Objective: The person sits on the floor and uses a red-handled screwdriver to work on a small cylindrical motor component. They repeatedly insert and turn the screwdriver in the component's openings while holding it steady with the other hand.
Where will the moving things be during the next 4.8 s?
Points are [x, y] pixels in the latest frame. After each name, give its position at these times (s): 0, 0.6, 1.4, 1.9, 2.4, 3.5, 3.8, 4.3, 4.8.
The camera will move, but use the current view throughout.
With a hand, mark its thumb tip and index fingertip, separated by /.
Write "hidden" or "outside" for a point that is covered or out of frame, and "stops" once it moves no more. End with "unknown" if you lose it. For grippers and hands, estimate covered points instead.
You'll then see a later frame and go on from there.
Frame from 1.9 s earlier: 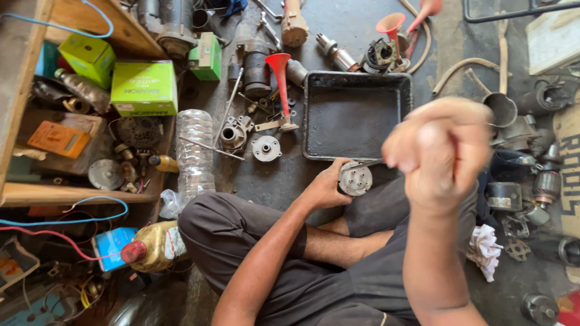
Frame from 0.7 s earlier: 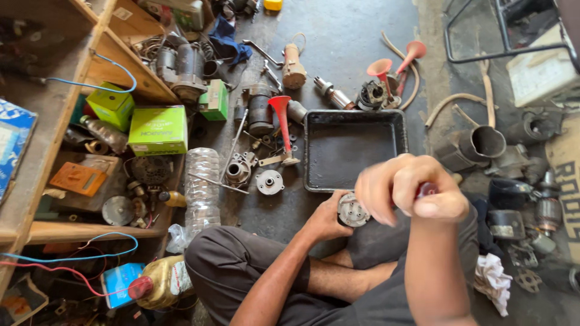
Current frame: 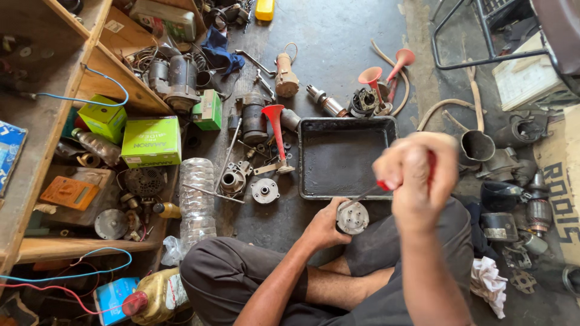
red-handled screwdriver: [384, 185] [402, 168] [409, 205] [420, 190] [411, 198] [365, 203] [398, 198] [478, 223] [479, 229]
right hand: [408, 158]/[398, 154] [394, 174]/[383, 154] [434, 209]/[407, 217] [415, 200]/[414, 208] [427, 205]/[399, 205] [411, 182]/[399, 192] [426, 193]/[397, 183] outside/[480, 225] outside/[485, 231]

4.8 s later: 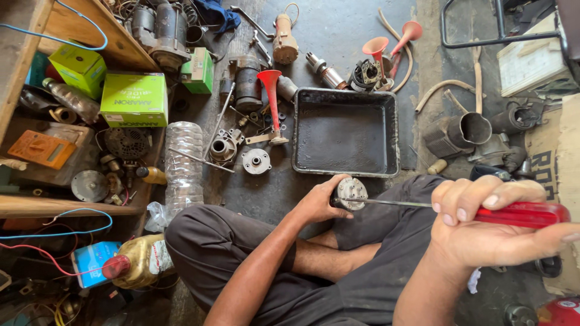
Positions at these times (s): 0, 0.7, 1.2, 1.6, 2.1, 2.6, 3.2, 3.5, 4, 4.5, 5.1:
red-handled screwdriver: [480, 214] [460, 209] [449, 202] [445, 202] [426, 189] [425, 189] [424, 193] [416, 191] [391, 183] [373, 180] [380, 185]
right hand: outside/[486, 217] [562, 234]/[464, 208] [538, 219]/[457, 199] [538, 224]/[452, 203] [483, 189]/[456, 165] [480, 191]/[455, 171] [485, 190]/[454, 176] [468, 189]/[444, 174] [415, 164]/[430, 150] [395, 176]/[420, 147] [401, 183]/[431, 158]

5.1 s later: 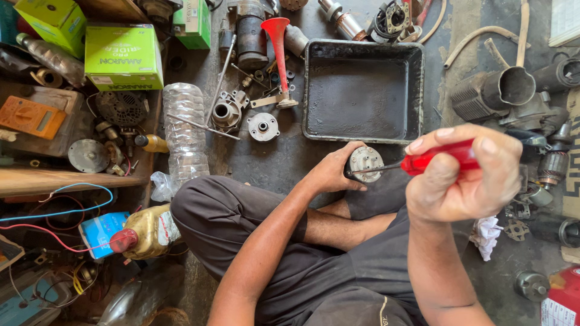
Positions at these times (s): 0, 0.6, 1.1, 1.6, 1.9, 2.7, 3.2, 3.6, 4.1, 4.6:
red-handled screwdriver: [415, 164] [389, 169] [407, 178] [414, 163] [435, 169] [444, 176] [407, 169] [494, 206] [471, 235] [471, 237]
cylindrical motor component with silver end cap: [363, 165] [362, 162] [360, 161] [361, 161] [362, 162] [362, 163] [362, 165] [356, 175] [342, 184] [341, 181]
left hand: [364, 190]/[367, 146] [364, 185]/[358, 142] [362, 184]/[358, 142] [362, 184]/[358, 143] [362, 184]/[357, 144] [362, 185]/[358, 145] [360, 188]/[366, 145] [349, 196]/[365, 159] [336, 204]/[353, 173] [357, 203]/[351, 173]
right hand: [443, 163]/[492, 133] [436, 185]/[427, 150] [461, 185]/[433, 166] [468, 156]/[424, 153] [461, 160]/[426, 180] [463, 160]/[434, 187] [452, 165]/[435, 159] [509, 226]/[491, 190] [483, 255]/[471, 222] [476, 253]/[470, 227]

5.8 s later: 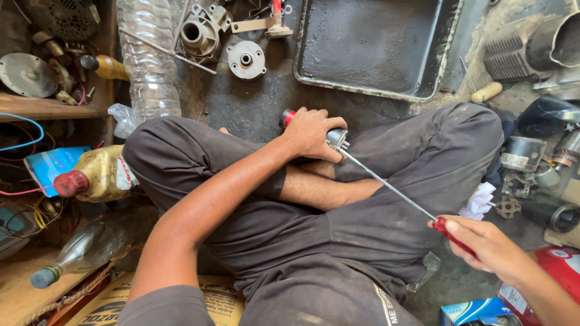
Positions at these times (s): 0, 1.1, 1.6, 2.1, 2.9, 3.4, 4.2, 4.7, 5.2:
red-handled screwdriver: [439, 223] [467, 200] [477, 206] [468, 217] [450, 228] [455, 215] [455, 214] [465, 211] [475, 157]
cylindrical motor component with silver end cap: [326, 136] [338, 122] [339, 131] [342, 128] [342, 130] [341, 130] [342, 126] [342, 128] [344, 105]
left hand: [340, 160]/[341, 129] [352, 156]/[359, 109] [348, 164]/[362, 118] [349, 164]/[363, 116] [350, 160]/[363, 117] [349, 161]/[361, 118] [350, 157]/[361, 116] [351, 156]/[363, 114] [360, 130]/[357, 80]
right hand: [451, 221]/[435, 222] [469, 212]/[474, 191] [487, 225]/[476, 204] [481, 217]/[471, 220] [466, 220]/[449, 238] [456, 234]/[461, 204] [461, 234]/[478, 206] [481, 237]/[483, 207] [523, 182]/[552, 164]

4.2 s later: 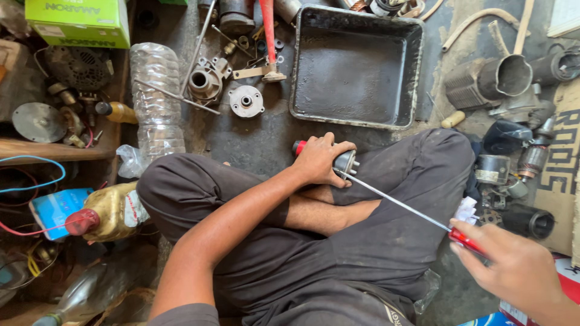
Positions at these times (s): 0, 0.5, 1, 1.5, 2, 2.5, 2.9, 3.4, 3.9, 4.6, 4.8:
red-handled screwdriver: [453, 234] [460, 230] [461, 180] [433, 170] [468, 170] [467, 171] [469, 167] [465, 157] [470, 146] stops
cylindrical motor component with silver end cap: [336, 158] [337, 160] [339, 140] [340, 144] [343, 138] stops
left hand: [347, 187]/[353, 148] [348, 186]/[355, 147] [354, 162]/[348, 118] [353, 170]/[354, 125] [356, 160]/[349, 117] [358, 160]/[349, 117] [358, 159]/[350, 118] [357, 157]/[348, 116] stops
right hand: [461, 252]/[472, 225] [478, 253]/[475, 225] [506, 200]/[527, 182] [478, 183]/[492, 170] [533, 188]/[544, 187] [527, 189]/[539, 187] [530, 179]/[540, 178] [520, 166]/[555, 136] [520, 145]/[535, 140] [524, 171]/[537, 147] [520, 147]/[538, 145]

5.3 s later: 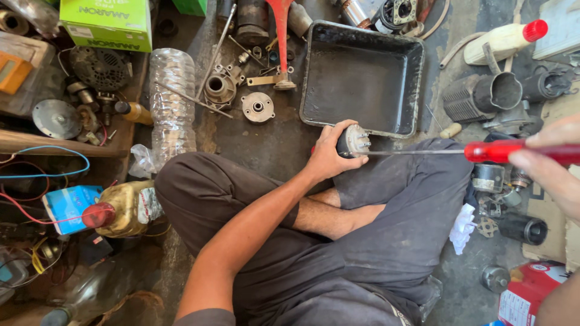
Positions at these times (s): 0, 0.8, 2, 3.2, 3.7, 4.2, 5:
red-handled screwdriver: [472, 151] [434, 161] [462, 166] [464, 166] [466, 157] [467, 160] [469, 164]
right hand: [517, 153]/[534, 154] [481, 164]/[492, 148] [509, 183]/[524, 183] [503, 180]/[517, 180] [516, 174]/[528, 176] unknown

